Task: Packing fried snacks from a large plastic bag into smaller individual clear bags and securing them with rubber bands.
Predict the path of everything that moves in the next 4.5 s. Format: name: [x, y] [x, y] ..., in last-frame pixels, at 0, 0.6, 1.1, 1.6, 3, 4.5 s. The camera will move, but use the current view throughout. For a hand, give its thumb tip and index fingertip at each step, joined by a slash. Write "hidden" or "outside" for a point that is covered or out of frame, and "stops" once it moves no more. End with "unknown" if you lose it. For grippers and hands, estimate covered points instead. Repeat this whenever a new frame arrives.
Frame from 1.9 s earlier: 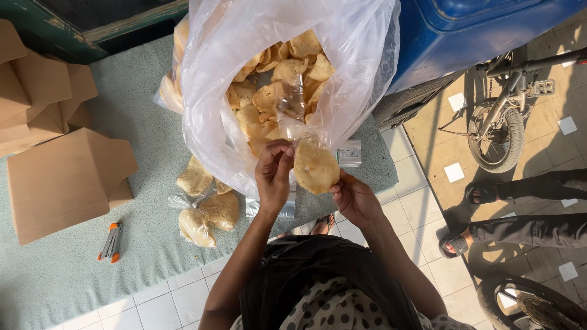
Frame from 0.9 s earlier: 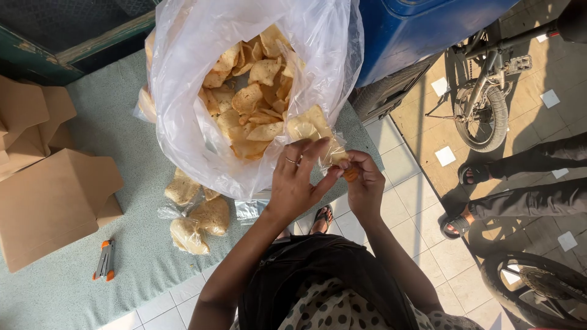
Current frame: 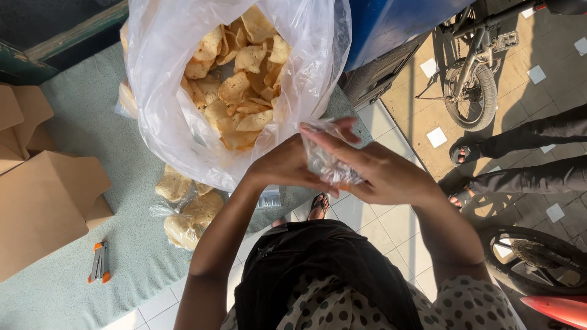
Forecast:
small clear bag with fried cracker: [330, 158] [341, 155] [338, 184] [351, 163] [344, 166] [292, 163]
left hand: [338, 194]/[343, 119] [324, 175]/[343, 135] [361, 194]/[363, 197] [339, 176]/[337, 177] [337, 151]/[341, 140] [292, 148]/[292, 151]
right hand: [326, 178]/[323, 128] [337, 133]/[323, 126] [364, 144]/[355, 138] [328, 209]/[309, 183] [338, 165]/[340, 152] [300, 158]/[297, 150]

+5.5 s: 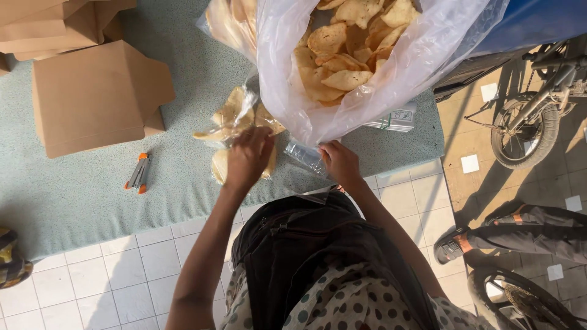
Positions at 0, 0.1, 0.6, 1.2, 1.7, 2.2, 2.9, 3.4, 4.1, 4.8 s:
small clear plastic bag: hidden hidden [338, 153] [354, 150] [458, 103] [455, 119] [416, 112] [370, 96] [342, 43] [352, 56]
left hand: [272, 137]/[269, 135] [300, 160]/[297, 152] [330, 150]/[334, 138] [353, 149]/[355, 134] [334, 142]/[321, 124] [407, 160]/[417, 124] [355, 82]/[351, 111] [357, 100]/[348, 101] [353, 56]/[353, 48] [354, 53]/[351, 50]
right hand: [318, 154]/[320, 151] [322, 151]/[322, 146] [356, 143]/[355, 139] [370, 143]/[370, 137] [525, 92]/[515, 91] [499, 113]/[493, 113] [501, 110]/[496, 112] [396, 81]/[392, 80] outside outside

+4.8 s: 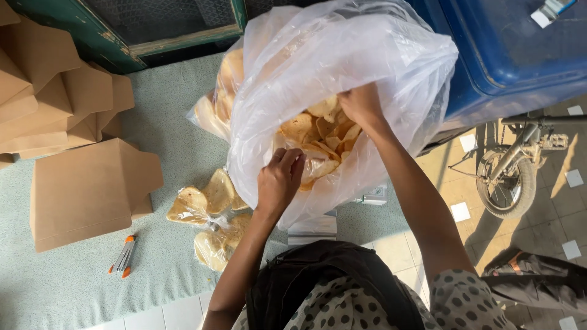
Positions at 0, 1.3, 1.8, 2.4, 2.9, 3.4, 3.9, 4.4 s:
small clear plastic bag: [301, 160] [359, 183] [346, 177] [359, 192] [356, 192] [392, 264] [359, 269] [306, 271]
golden fried cracker: hidden [362, 187] [349, 179] [362, 196] [348, 195] [391, 284] [340, 286] [291, 275]
left hand: [303, 158]/[301, 155] [335, 207]/[334, 205] [351, 223]/[352, 218] [358, 169]/[351, 166] [347, 173]/[350, 171] [343, 273]/[396, 209] [365, 264]/[369, 256] [330, 267]/[327, 265]
right hand: [336, 83]/[341, 76] [387, 190]/[388, 181] [365, 191]/[368, 183] [370, 201]/[383, 197] [349, 210]/[359, 183] [399, 196]/[394, 196] [365, 236]/[366, 227] [349, 267]/[352, 256]

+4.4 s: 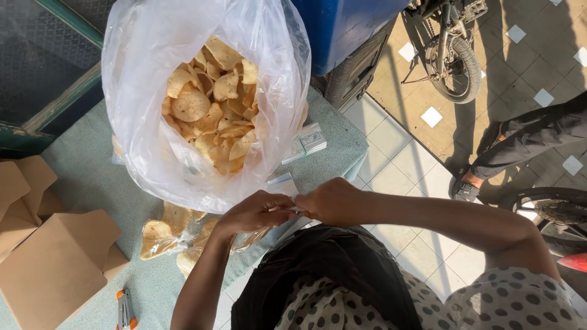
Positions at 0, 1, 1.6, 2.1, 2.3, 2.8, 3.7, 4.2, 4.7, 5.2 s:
small clear plastic bag: [261, 229] [264, 152] [258, 154] [266, 165] [263, 165] [267, 196] [152, 266] stops
small clear plastic bag: hidden hidden hidden hidden hidden hidden [266, 197] [278, 163] [257, 159] [242, 167]
golden fried cracker: [249, 239] hidden hidden [270, 171] [265, 168] [275, 204] [153, 267] stops
left hand: [289, 217]/[289, 218] [277, 149]/[276, 142] [264, 149]/[260, 135] [270, 148]/[273, 145] [259, 140]/[270, 146] [260, 182]/[263, 173] [258, 198]/[251, 183] [269, 191]/[264, 189] [242, 151]/[241, 134] [239, 152]/[238, 158]
right hand: [308, 208]/[308, 198] [283, 149]/[280, 143] [272, 152]/[264, 141] [271, 148]/[267, 133] [270, 147]/[266, 142] [252, 152]/[251, 149] [275, 198]/[272, 196] [294, 131]/[292, 122] [275, 134]/[269, 138] [236, 173]/[232, 149]

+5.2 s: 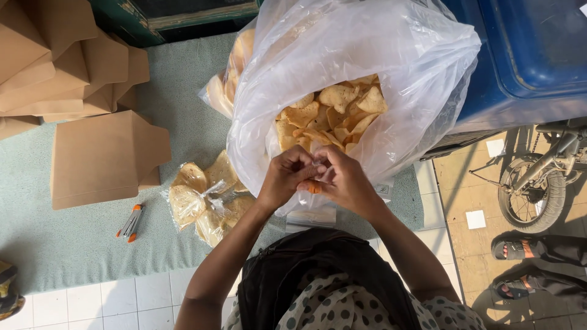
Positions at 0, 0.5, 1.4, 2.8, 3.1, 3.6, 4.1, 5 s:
small clear plastic bag: [312, 182] [277, 165] [338, 135] [324, 144] [340, 146] [373, 199] [353, 188] [399, 287]
golden fried cracker: hidden hidden [356, 108] [323, 140] [336, 133] [339, 225] [325, 227] [402, 291]
left hand: [317, 167]/[311, 170] [258, 155]/[259, 153] [328, 105]/[325, 104] [343, 165]/[346, 173] [317, 183]/[302, 137] [370, 254]/[398, 225] [353, 215]/[362, 207] [383, 248]/[393, 254]
right hand: [304, 185]/[313, 161] [326, 89]/[327, 87] [380, 140]/[386, 135] [356, 139]/[360, 144] [364, 151]/[371, 145] [378, 166]/[377, 161] [359, 230]/[332, 202] [374, 245]/[370, 235]

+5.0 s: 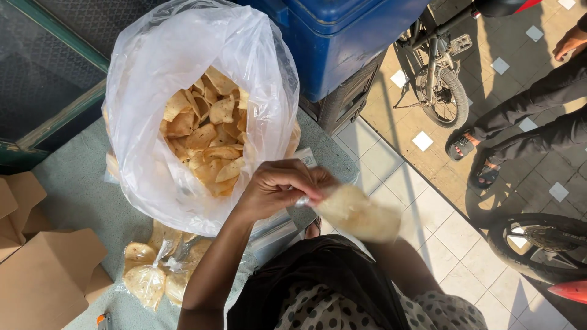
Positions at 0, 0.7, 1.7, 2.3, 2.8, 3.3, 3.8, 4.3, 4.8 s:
small clear plastic bag: [356, 213] [313, 144] [270, 147] [257, 210] [223, 231] [116, 275] [120, 262] stops
small clear plastic bag: hidden hidden hidden hidden hidden hidden [251, 234] [243, 232] [250, 214]
golden fried cracker: [360, 215] [314, 141] [255, 139] [259, 218] [186, 247] [114, 277] [119, 264] stops
left hand: [308, 187]/[313, 184] [281, 155]/[287, 142] [278, 159]/[272, 149] [236, 198]/[240, 195] [187, 244]/[193, 237] [148, 257]/[122, 250] [244, 238]/[233, 226] [249, 237]/[230, 220] [244, 233]/[244, 225]
right hand: [309, 192]/[301, 187] [285, 175]/[284, 151] [285, 159]/[297, 137] [240, 198]/[229, 184] [190, 240]/[181, 240] [260, 216]/[264, 213] [255, 212]/[250, 208] [256, 227]/[253, 222] [257, 202]/[251, 199]

